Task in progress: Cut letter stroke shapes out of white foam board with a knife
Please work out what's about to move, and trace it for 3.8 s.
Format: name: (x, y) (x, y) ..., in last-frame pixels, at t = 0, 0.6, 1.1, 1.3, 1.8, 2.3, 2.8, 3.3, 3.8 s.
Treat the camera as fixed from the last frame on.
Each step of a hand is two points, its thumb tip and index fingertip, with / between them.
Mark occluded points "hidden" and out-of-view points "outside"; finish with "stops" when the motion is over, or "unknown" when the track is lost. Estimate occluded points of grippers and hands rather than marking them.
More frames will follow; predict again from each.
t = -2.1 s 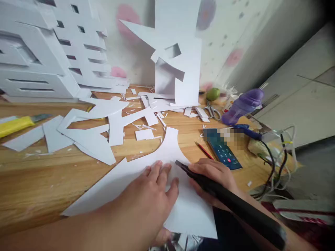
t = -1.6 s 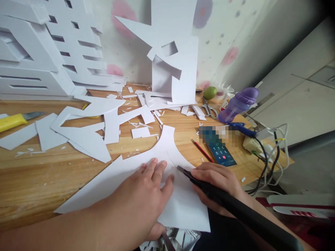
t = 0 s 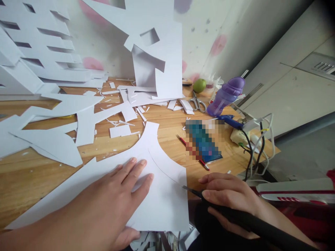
black utility knife: (251, 223) (269, 229) (239, 183) (233, 178) outside (277, 179) (207, 125) (176, 163) (175, 165)
white foam board sheet: (153, 201) (153, 199) (150, 195) (142, 195) (143, 223) (168, 203) (162, 180) (162, 186) (161, 186)
left hand: (139, 228)/(150, 180) (142, 229)/(149, 180) (144, 213)/(149, 196) (128, 187)/(129, 165) (125, 190)/(142, 171) (133, 204)/(145, 152) (120, 193)/(129, 157) (123, 182)/(131, 161) (123, 183)/(134, 157)
right hand: (212, 203)/(202, 198) (226, 209)/(220, 205) (191, 173)/(189, 153) (186, 175)/(183, 157) outside/(204, 220) (230, 175)/(221, 168) (185, 127)/(183, 128) (145, 173)/(138, 159) (147, 176)/(137, 162)

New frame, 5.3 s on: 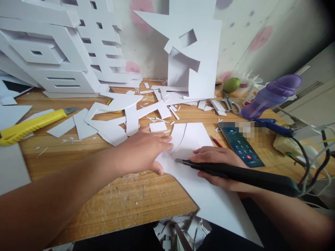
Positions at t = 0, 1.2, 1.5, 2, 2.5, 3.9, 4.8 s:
black utility knife: (241, 174) (235, 169) (240, 172) (260, 187) (278, 210) outside (319, 179)
white foam board sheet: (204, 187) (203, 186) (204, 186) (202, 184) (201, 178) (207, 176) (196, 166)
left hand: (161, 173)/(171, 151) (161, 173)/(170, 154) (161, 173)/(170, 153) (161, 171)/(172, 148) (163, 169)/(172, 147) (168, 176)/(176, 148) (137, 187)/(144, 148)
right hand: (200, 174)/(188, 164) (196, 169)/(185, 164) (199, 169)/(189, 164) (208, 175)/(201, 168) (223, 191)/(215, 182) (272, 224)/(265, 212) (272, 187)/(259, 170)

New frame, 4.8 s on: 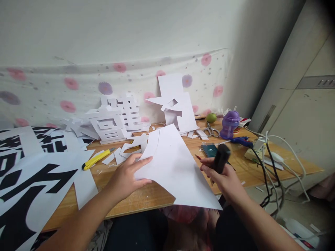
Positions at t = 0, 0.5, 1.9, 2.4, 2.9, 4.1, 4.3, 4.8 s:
black utility knife: (220, 160) (215, 159) (192, 151) (193, 155) (189, 158) (187, 160) (187, 157) (188, 153)
white foam board sheet: (177, 167) (176, 167) (172, 151) (172, 154) (168, 153) (166, 153) (167, 151) (171, 152)
left hand: (148, 179)/(151, 159) (149, 179)/(149, 157) (163, 149)/(166, 149) (161, 150)/(164, 152) (158, 147)/(161, 147) (148, 141)/(152, 138) (152, 144)/(157, 142) (160, 154)/(162, 152)
right hand: (202, 167)/(203, 163) (198, 172)/(199, 169) (181, 147)/(185, 152) (180, 154)/(184, 157) (172, 162)/(175, 160) (172, 164)/(176, 165) (171, 161)/(175, 161) (173, 159)/(177, 160)

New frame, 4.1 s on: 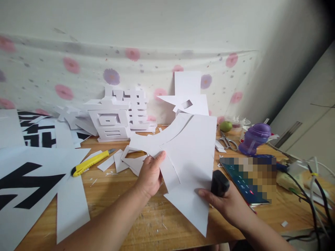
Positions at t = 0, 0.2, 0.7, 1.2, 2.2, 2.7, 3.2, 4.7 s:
black utility knife: (219, 185) (223, 182) (221, 176) (264, 162) (208, 192) (204, 191) (201, 190) (251, 223)
white foam board sheet: (189, 171) (192, 168) (195, 170) (164, 141) (157, 139) (156, 140) (156, 138) hidden
left hand: (166, 151)/(168, 146) (173, 156)/(175, 152) (183, 173)/(181, 167) (174, 160)/(172, 176) (168, 162)/(171, 187) (168, 162)/(171, 187) (168, 159)/(171, 185) unknown
right hand: (198, 189)/(199, 188) (199, 186)/(200, 183) (202, 183)/(202, 181) (246, 155)/(241, 167) (202, 197)/(210, 192) (203, 195)/(206, 195) (199, 199)/(202, 195) (227, 221)/(221, 212)

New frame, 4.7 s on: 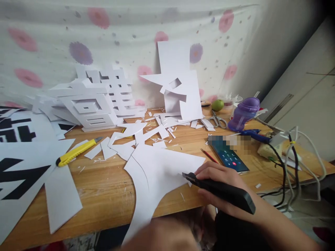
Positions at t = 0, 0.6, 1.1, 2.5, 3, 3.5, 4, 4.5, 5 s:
black utility knife: (222, 191) (229, 213) (230, 223) (194, 167) (190, 176) (190, 176) (190, 176) hidden hidden
white foam board sheet: hidden (171, 167) (173, 169) (158, 169) (142, 163) (177, 128) (175, 131) (187, 142) (192, 172)
curved branching white foam stroke piece: hidden hidden hidden hidden hidden hidden (140, 132) (148, 135) (158, 145)
right hand: (203, 191)/(198, 185) (209, 199)/(198, 189) (225, 216)/(203, 197) (198, 165)/(185, 159) (177, 166)/(177, 153) (195, 152)/(192, 157) (195, 154)/(194, 158) (201, 167)/(194, 165) (208, 162)/(198, 163)

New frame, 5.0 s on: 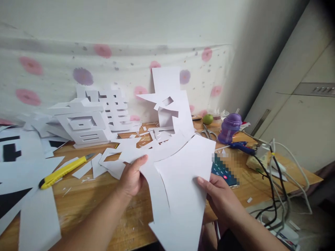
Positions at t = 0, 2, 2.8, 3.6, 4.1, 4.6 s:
black utility knife: hidden hidden (184, 180) (192, 173) (188, 177) (187, 178)
white foam board sheet: (183, 188) hidden (172, 148) stops
curved branching white foam stroke piece: (149, 160) hidden (134, 157) (163, 161) (168, 162) (167, 164)

